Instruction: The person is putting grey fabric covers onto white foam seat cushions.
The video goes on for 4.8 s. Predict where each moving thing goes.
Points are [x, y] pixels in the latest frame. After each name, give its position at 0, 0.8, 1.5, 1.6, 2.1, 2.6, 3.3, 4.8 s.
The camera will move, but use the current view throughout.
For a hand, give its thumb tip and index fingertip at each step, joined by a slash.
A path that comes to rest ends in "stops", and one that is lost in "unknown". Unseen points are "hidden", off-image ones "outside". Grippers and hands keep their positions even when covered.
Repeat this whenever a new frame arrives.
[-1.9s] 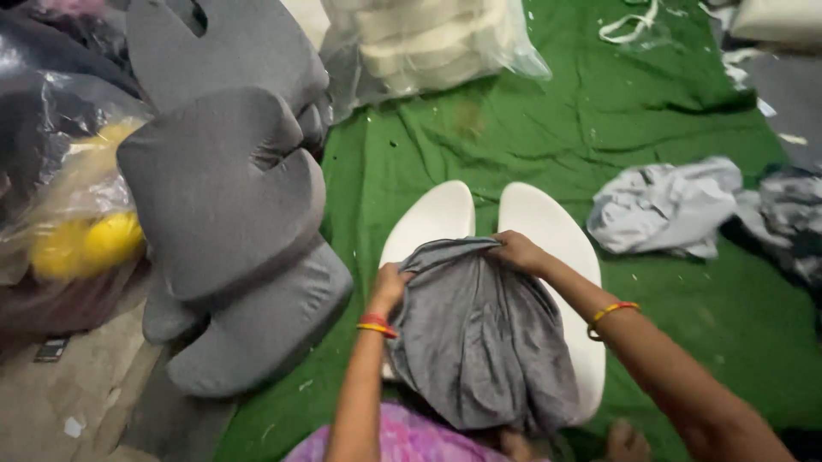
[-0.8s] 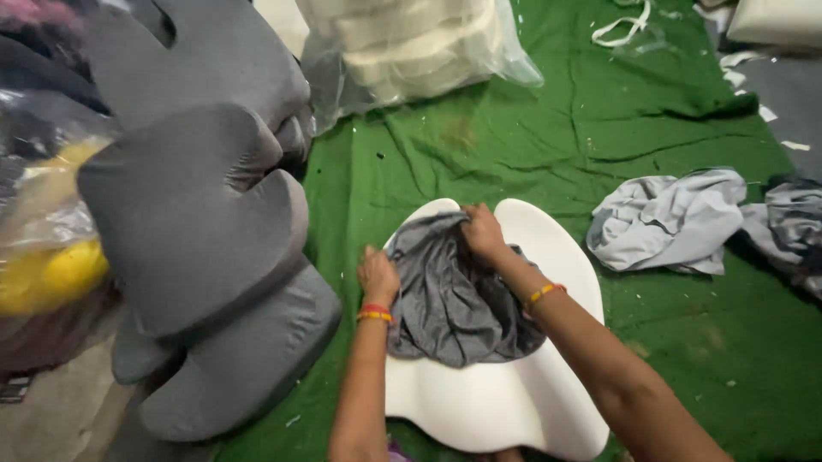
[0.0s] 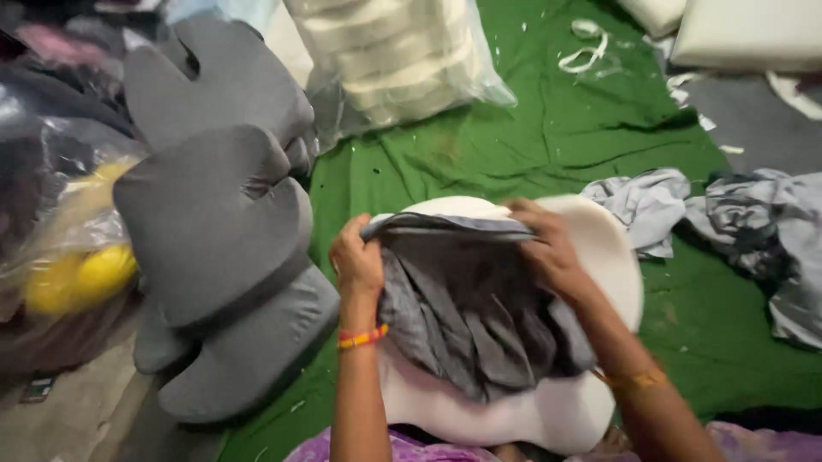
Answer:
grey fabric cushion cover: [473, 305] [470, 337] [414, 333] [428, 329] [457, 314] [417, 309] [422, 306] [472, 341]
white foam seat cushion: [514, 334] [691, 434] [568, 346] [595, 364] [660, 365] [594, 343] [598, 342] outside
left hand: [370, 235]/[364, 220] [352, 294]/[365, 288] [309, 322]/[314, 333] [306, 315]/[315, 317] [383, 278]/[385, 273] [326, 271]/[325, 285] [338, 385]/[323, 380] [471, 275]/[451, 255]
right hand: [514, 241]/[501, 223] [482, 215]/[470, 213] [427, 267]/[432, 271] [452, 267]/[449, 265] [511, 270]/[504, 253] [479, 259]/[474, 243] [499, 228]/[467, 231] [509, 271]/[497, 257]

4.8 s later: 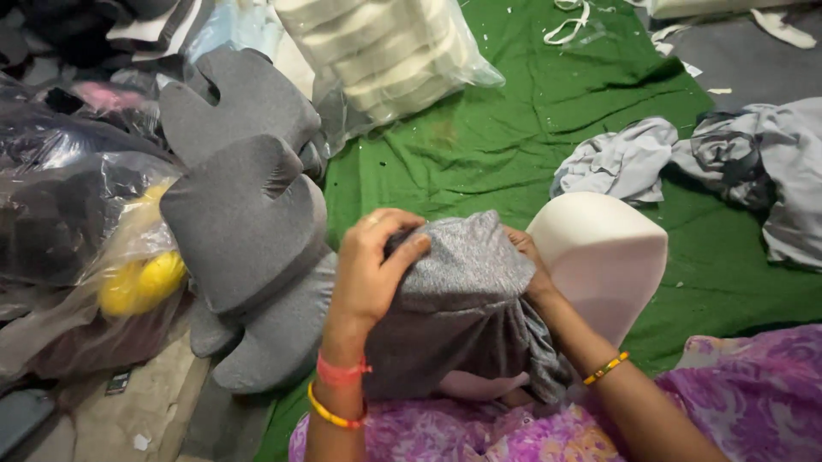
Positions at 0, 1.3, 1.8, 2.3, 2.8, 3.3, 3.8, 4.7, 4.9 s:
grey fabric cushion cover: [452, 302] [407, 268] [407, 271] [414, 273] [414, 265] [440, 179] [486, 177] [540, 170] [550, 184]
white foam seat cushion: [572, 289] [528, 283] [543, 307] [552, 313] [532, 314] [523, 297] [527, 304] [584, 320] [590, 343]
left hand: [415, 230]/[401, 217] [479, 369]/[445, 340] [481, 339]/[451, 317] [499, 350]/[482, 324] [466, 344]/[462, 339] [448, 192]/[456, 187] [489, 223]/[487, 215] [553, 219]/[535, 212] [522, 217]/[510, 211]
right hand: [495, 244]/[484, 233] [470, 289]/[468, 300] [452, 330]/[477, 348] [458, 304]/[473, 323] [574, 246]/[602, 183] [523, 309]/[544, 225] [521, 233]/[523, 215] [568, 226]/[566, 216] [540, 292]/[574, 241]

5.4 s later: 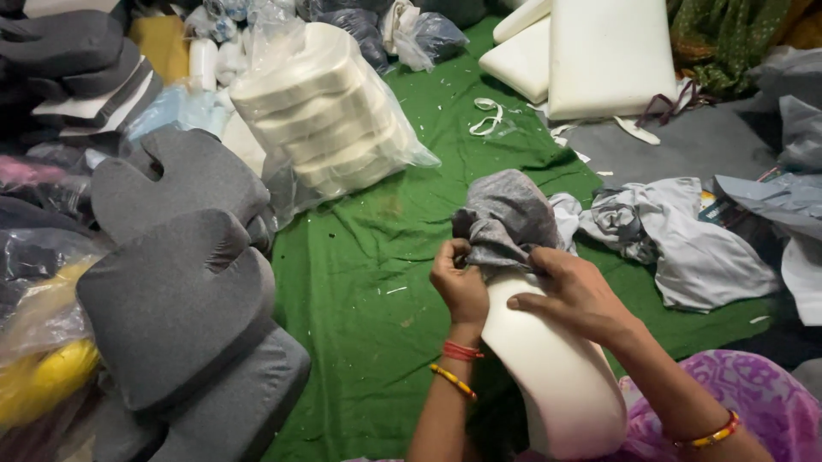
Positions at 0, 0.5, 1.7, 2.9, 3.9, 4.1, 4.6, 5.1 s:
grey fabric cushion cover: [509, 222] [505, 226] [507, 243] [516, 258] [515, 259] [515, 262] [525, 282] [486, 298]
white foam seat cushion: [550, 357] [544, 358] [546, 367] [545, 382] [523, 392] [513, 400] [487, 420] [508, 421]
left hand: [474, 263]/[468, 255] [475, 278]/[468, 266] [536, 344]/[486, 307] [525, 381]/[492, 337] [494, 381]/[480, 353] [478, 372]/[476, 366] [488, 335]/[459, 326] [471, 397]/[449, 409]
right hand: [513, 304]/[535, 275] [520, 295]/[546, 279] [551, 310]/[559, 285] [561, 387]/[564, 330] [525, 388]/[538, 341] [517, 371]/[527, 350] [504, 405]/[515, 394] [527, 338]/[538, 323]

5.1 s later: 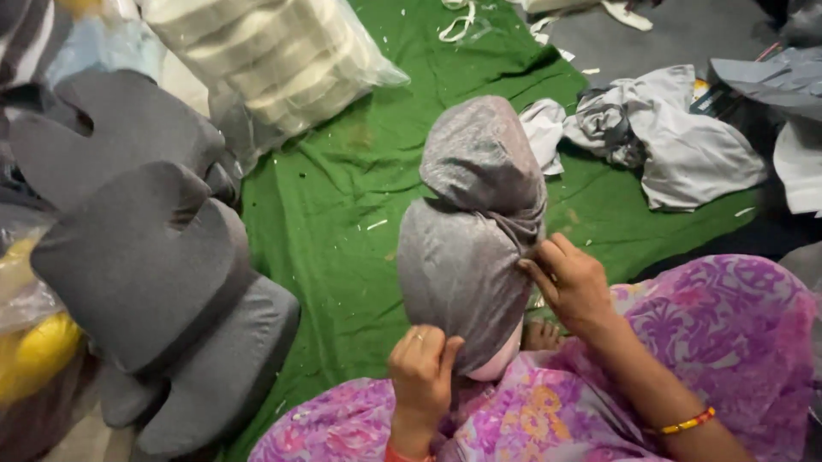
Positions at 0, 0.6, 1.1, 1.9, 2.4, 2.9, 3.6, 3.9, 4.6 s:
grey fabric cushion cover: [473, 234] [463, 232] [471, 227] [484, 231] [506, 230] [525, 216] [509, 218] [484, 212] [440, 221]
white foam seat cushion: [501, 358] [510, 356] hidden hidden hidden hidden hidden hidden [489, 331]
left hand: [461, 338]/[440, 352] [478, 382]/[474, 383] [468, 384]/[464, 390] [456, 222]/[424, 182] [464, 182]/[458, 185] [473, 269]/[461, 259] [470, 386]/[469, 383] [491, 338]/[458, 322] [418, 290]/[384, 262]
right hand: [519, 273]/[531, 255] [526, 263]/[534, 252] [522, 286]/[527, 279] [543, 291]/[547, 283] [539, 240]/[549, 234] [570, 254]/[570, 230] [563, 224]/[558, 227] [542, 239]/[539, 222] [475, 404]/[483, 398]

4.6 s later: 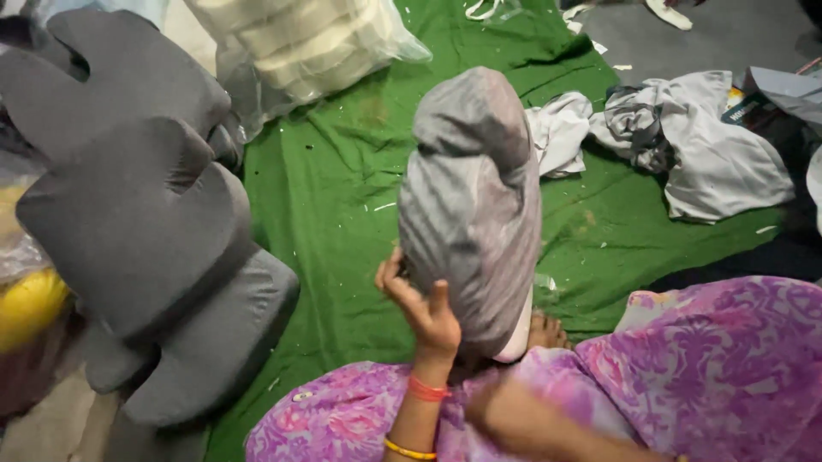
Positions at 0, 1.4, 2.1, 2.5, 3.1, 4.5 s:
grey fabric cushion cover: [471, 212] [477, 213] [506, 235] [542, 249] [542, 256] [632, 269]
left hand: [444, 284]/[406, 251] [430, 334]/[434, 335] [476, 211]/[456, 200] [488, 256]/[485, 244] [520, 264]/[484, 267] [524, 277]/[488, 279]
right hand: [484, 402]/[493, 397] [501, 363]/[518, 364] [505, 379]/[523, 377] [541, 303]/[546, 250] [500, 363]/[538, 276] [753, 163]/[747, 170]

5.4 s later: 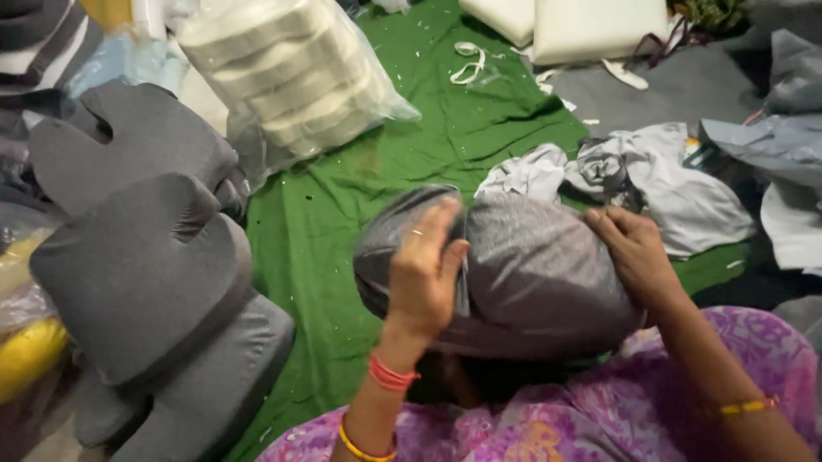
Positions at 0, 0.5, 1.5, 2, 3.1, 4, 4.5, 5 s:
grey fabric cushion cover: [501, 272] [495, 285] [492, 280] [492, 275] [395, 268] [396, 261] [429, 247] [436, 251]
white foam seat cushion: hidden hidden hidden hidden [499, 341] [490, 335] [502, 331] [517, 334]
left hand: [461, 237]/[450, 206] [460, 217]/[457, 221] [450, 290]/[450, 293] [456, 301]/[445, 285] [440, 258]/[397, 265] [320, 244]/[315, 240] [315, 247]/[301, 241] [321, 225]/[318, 225]
right hand: [591, 217]/[593, 235] [600, 274]/[593, 278] [613, 272]/[599, 282] [620, 281]/[601, 284] [476, 337]/[479, 239] [479, 317]/[480, 243] [527, 304]/[527, 244] [530, 318]/[524, 254]

